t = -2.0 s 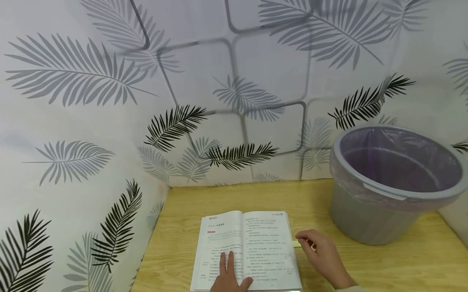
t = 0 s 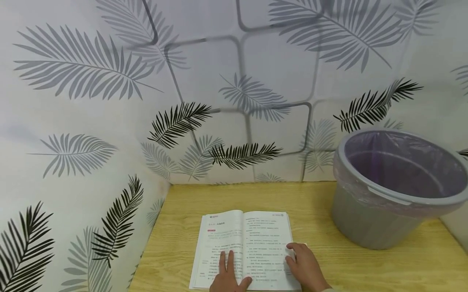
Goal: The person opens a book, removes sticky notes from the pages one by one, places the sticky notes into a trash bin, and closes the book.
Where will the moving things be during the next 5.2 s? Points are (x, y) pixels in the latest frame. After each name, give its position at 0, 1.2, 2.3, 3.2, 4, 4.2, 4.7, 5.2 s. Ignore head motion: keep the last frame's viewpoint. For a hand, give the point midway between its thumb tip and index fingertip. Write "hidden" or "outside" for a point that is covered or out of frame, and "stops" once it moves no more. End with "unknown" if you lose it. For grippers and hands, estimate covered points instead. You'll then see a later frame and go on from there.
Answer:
left hand: (241, 255) (242, 256) (242, 255) (242, 255) (242, 255) (242, 254) (242, 250) (263, 251)
right hand: (284, 243) (285, 245) (292, 235) (289, 238) (288, 232) (286, 232) (280, 230) (267, 237)

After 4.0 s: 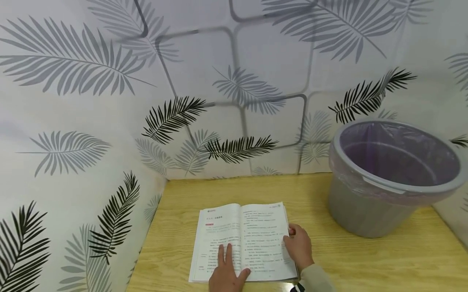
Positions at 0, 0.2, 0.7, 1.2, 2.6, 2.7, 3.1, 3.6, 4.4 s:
left hand: (240, 247) (240, 247) (240, 243) (260, 243) (227, 238) (227, 238) (236, 248) (239, 244) (243, 249)
right hand: (285, 224) (283, 224) (277, 223) (264, 230) (251, 252) (250, 254) (245, 258) (248, 264) (249, 267)

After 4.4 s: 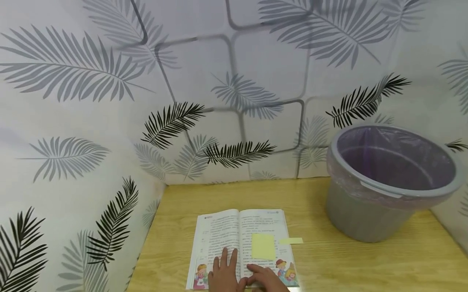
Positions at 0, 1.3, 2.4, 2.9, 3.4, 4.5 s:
right hand: (248, 273) (263, 241) (263, 237) stops

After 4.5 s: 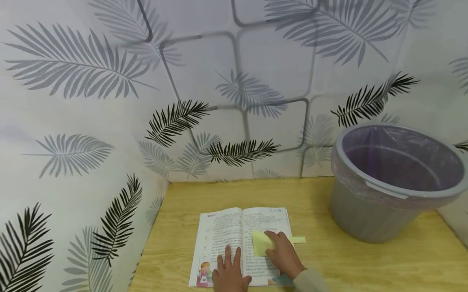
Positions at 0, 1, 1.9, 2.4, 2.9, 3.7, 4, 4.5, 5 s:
square yellow sticky note: (263, 243) (263, 241) (287, 208) (295, 199) (311, 191) (348, 177) (361, 180) (391, 176) (389, 178)
right hand: (264, 234) (264, 229) (287, 200) (295, 194) (311, 185) (347, 175) (358, 173) (392, 169) (385, 175)

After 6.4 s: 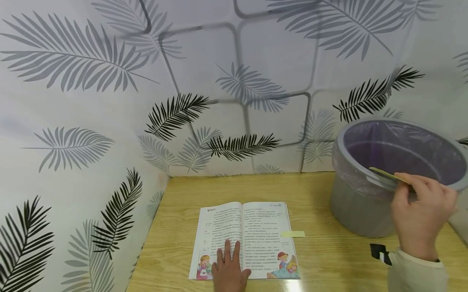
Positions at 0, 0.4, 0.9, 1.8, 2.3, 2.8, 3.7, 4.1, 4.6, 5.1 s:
right hand: (391, 174) (392, 175) (391, 175) (390, 177) (392, 182) (360, 190) (318, 206) (315, 207) (307, 211) (293, 215)

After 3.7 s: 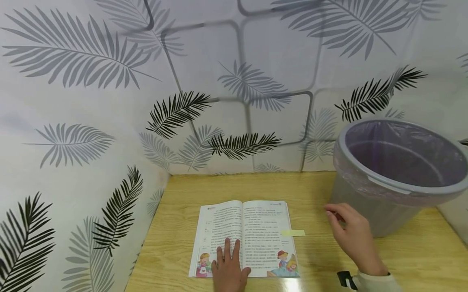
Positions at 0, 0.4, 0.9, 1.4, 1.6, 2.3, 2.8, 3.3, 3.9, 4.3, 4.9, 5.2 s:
right hand: (319, 205) (316, 207) (308, 210) (293, 214) (294, 214) (294, 220) (297, 221) (295, 223) (295, 225) stops

